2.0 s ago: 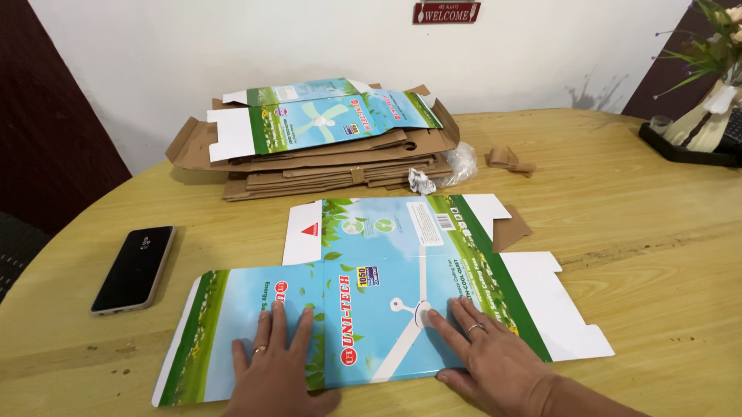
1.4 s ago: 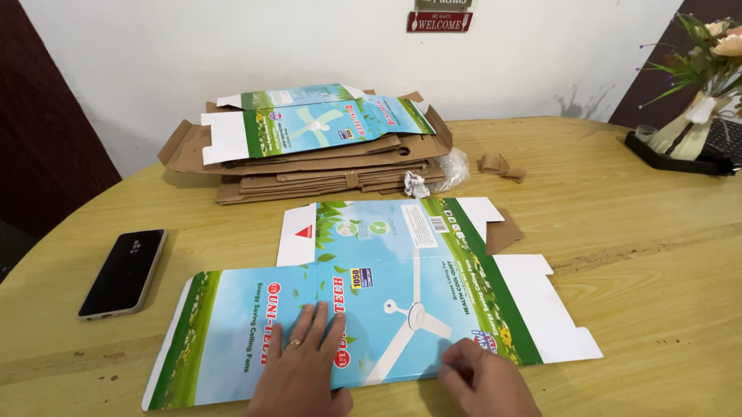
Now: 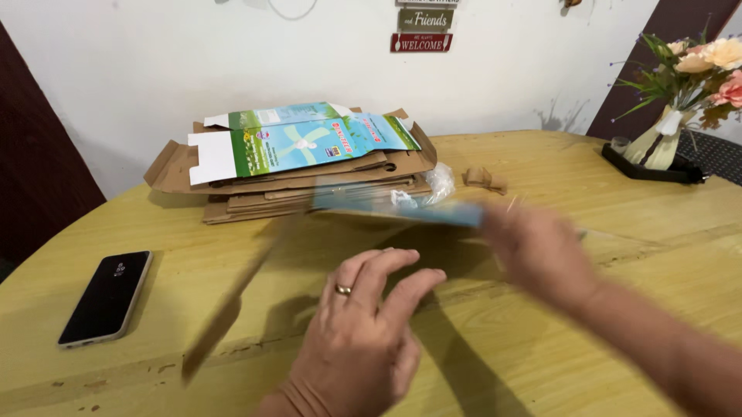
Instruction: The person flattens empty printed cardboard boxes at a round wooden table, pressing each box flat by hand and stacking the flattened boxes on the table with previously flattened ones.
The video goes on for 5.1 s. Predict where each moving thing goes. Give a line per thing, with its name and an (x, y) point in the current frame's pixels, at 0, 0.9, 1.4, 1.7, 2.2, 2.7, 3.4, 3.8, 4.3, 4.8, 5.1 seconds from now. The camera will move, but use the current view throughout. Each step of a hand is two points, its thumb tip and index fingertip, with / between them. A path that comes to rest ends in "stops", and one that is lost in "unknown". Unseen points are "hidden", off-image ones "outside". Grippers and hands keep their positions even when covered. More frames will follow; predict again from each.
blue Uni-Tech 1050 ceiling fan box: (400, 208) (415, 172) (411, 178) (425, 178) (401, 192) (405, 183) (410, 190) (426, 183) (440, 204) (427, 302) (433, 306)
left hand: (396, 332)/(425, 276) (352, 288)/(349, 291) (336, 281)/(330, 281) (342, 283)/(340, 278) (308, 205)/(303, 223) (289, 204)/(290, 212) (251, 150)/(218, 159) (268, 140)/(257, 162) (324, 164)/(321, 154) (334, 341)/(318, 319) (324, 345)/(306, 286)
right hand: (486, 231)/(471, 207) (521, 209)/(509, 206) (514, 221)/(499, 218) (483, 234)/(475, 226) (461, 267)/(446, 254) (466, 264)/(449, 253) (479, 280)/(461, 265) (483, 279)/(471, 262) (473, 235)/(448, 240) (624, 328)/(619, 331) (492, 293)/(496, 270)

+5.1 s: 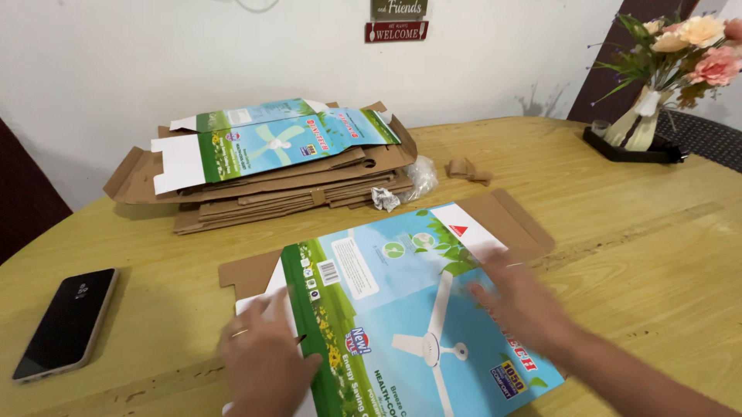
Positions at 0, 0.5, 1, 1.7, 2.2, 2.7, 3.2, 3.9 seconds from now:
blue Uni-Tech 1050 ceiling fan box: (417, 307) (401, 318) (397, 312) (400, 306) (408, 299) (400, 101) (350, 118) (304, 134)
left hand: (305, 357)/(283, 296) (380, 383)/(346, 326) (382, 386)/(344, 328) (370, 377)/(344, 331) (349, 363)/(347, 332) (335, 279)/(307, 221) (306, 234)/(273, 214) (287, 188)/(284, 196)
right hand: (477, 290)/(481, 265) (413, 356)/(416, 311) (406, 329)/(408, 283) (385, 271)/(374, 219) (401, 232)/(390, 208) (424, 42)/(415, 29) unknown

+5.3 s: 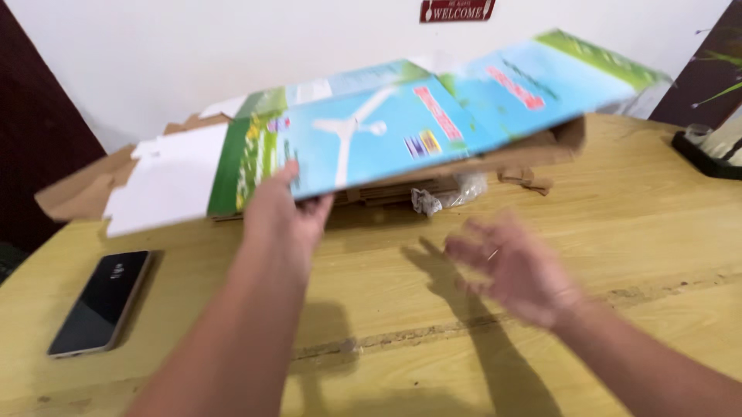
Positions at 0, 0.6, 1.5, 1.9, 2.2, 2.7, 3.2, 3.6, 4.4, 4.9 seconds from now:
blue Uni-Tech 1050 ceiling fan box: (348, 122) (395, 301) (415, 325) (407, 336) (403, 316) (379, 300) (385, 287) (426, 226) (381, 224) (380, 192)
bunch of flattened brown and blue printed boxes: (383, 183) outside (118, 397) (126, 356) stops
left hand: (293, 164)/(300, 164) outside/(342, 403) outside/(410, 370) outside/(381, 369) (317, 337)/(278, 314) (291, 301)/(268, 292) (307, 267)/(298, 259) (332, 165)/(333, 159) (304, 258)/(292, 242) (295, 244)/(237, 256)
right hand: (502, 216)/(458, 227) (654, 375)/(631, 353) outside/(500, 346) outside/(494, 361) outside/(484, 345) (396, 365)/(429, 298) (411, 324)/(435, 265) (498, 258)/(494, 251) (481, 265)/(474, 252) (477, 227)/(472, 204)

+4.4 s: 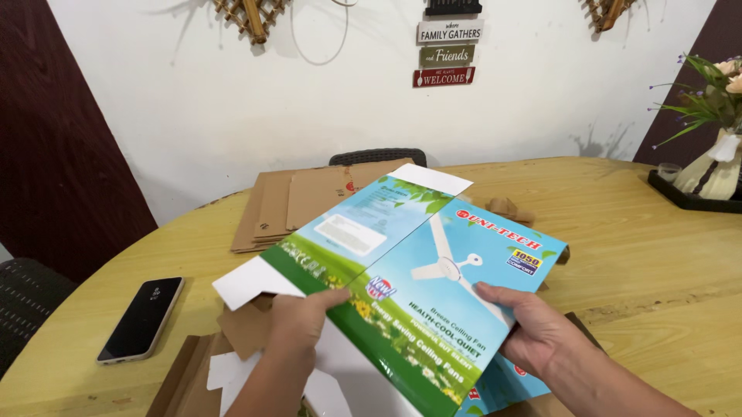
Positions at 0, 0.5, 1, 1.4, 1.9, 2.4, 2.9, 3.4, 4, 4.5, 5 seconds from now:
blue Uni-Tech 1050 ceiling fan box: (400, 261) (400, 235) (394, 193) (390, 192) (399, 157) (405, 142) (402, 148) (424, 167) (427, 148) (429, 159) (512, 191)
left hand: (343, 291)/(330, 283) (336, 281)/(288, 296) (322, 229)/(226, 216) (286, 180)/(245, 186) (280, 115)/(310, 127) (286, 40)/(284, 60) (381, 129)/(352, 10) (416, 191)/(416, 83) (423, 232)/(407, 119) (415, 255)/(392, 151) (445, 222)/(446, 158)
right hand: (479, 285)/(473, 279) (471, 252)/(466, 240) (495, 191)/(484, 176) (495, 178)/(486, 167) (477, 118)/(475, 101) (462, 151)/(463, 127) (474, 153)/(463, 138) (516, 47)/(475, 84) (606, 12)/(570, 12) (544, 86)/(535, 73) (647, 177)/(628, 169)

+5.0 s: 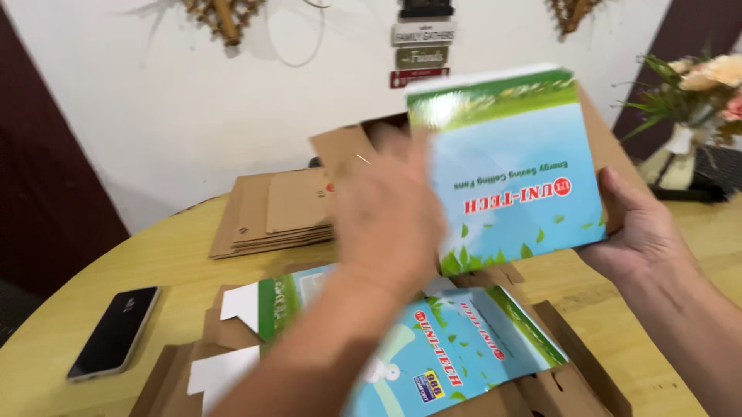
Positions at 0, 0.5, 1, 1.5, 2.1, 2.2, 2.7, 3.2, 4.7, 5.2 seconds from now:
blue Uni-Tech 1050 ceiling fan box: (487, 185) (457, 202) (467, 201) (471, 194) (468, 186) (465, 184) (466, 194) (475, 189) (462, 234) (430, 250)
left hand: (423, 218)/(422, 155) (377, 153)/(379, 155) (403, 145)/(404, 150) (414, 140)/(422, 134) (420, 93)/(417, 101) (411, 86)/(415, 94) (395, 100)/(404, 113) (386, 126)/(389, 136) (401, 178)/(416, 143) (366, 259)/(382, 200)
right hand: (608, 166)/(592, 160) (594, 140)/(613, 137) (556, 86)/(570, 69) (502, 101)/(547, 19) (510, 68)/(497, 87) (493, 75)/(484, 80) (475, 107)/(487, 101) (399, 239)/(417, 131) (510, 240)/(529, 239) (495, 262)/(494, 258)

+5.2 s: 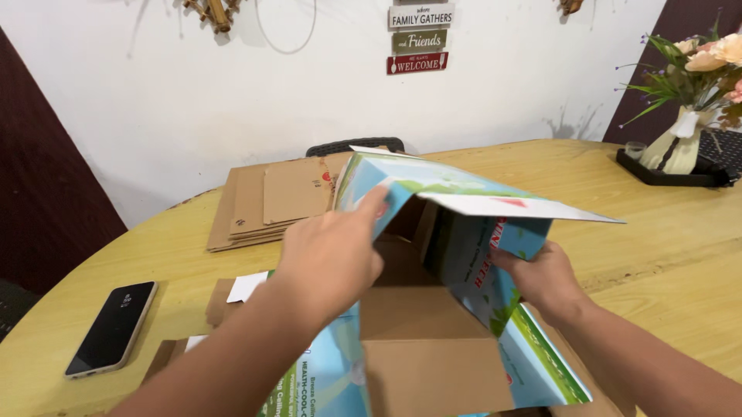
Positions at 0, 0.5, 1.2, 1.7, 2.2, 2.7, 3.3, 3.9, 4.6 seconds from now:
blue Uni-Tech 1050 ceiling fan box: (429, 243) (341, 236) (367, 268) (389, 220) (369, 230) (380, 214) (396, 217) (378, 194) (392, 196)
left hand: (362, 253)/(378, 192) (417, 318)/(391, 224) (372, 338)/(388, 303) (307, 283)/(317, 291) (332, 261)/(332, 256) (359, 260)/(355, 239) (362, 278)/(373, 255) (361, 265)/(348, 260) (336, 254)/(324, 247)
right hand: (495, 254)/(495, 249) (414, 255)/(422, 222) (411, 256)/(404, 260) (454, 248)/(448, 244) (478, 234)/(461, 244) (480, 254)/(466, 256) (489, 252)/(474, 257) (466, 251)/(456, 244) (512, 227)/(507, 220)

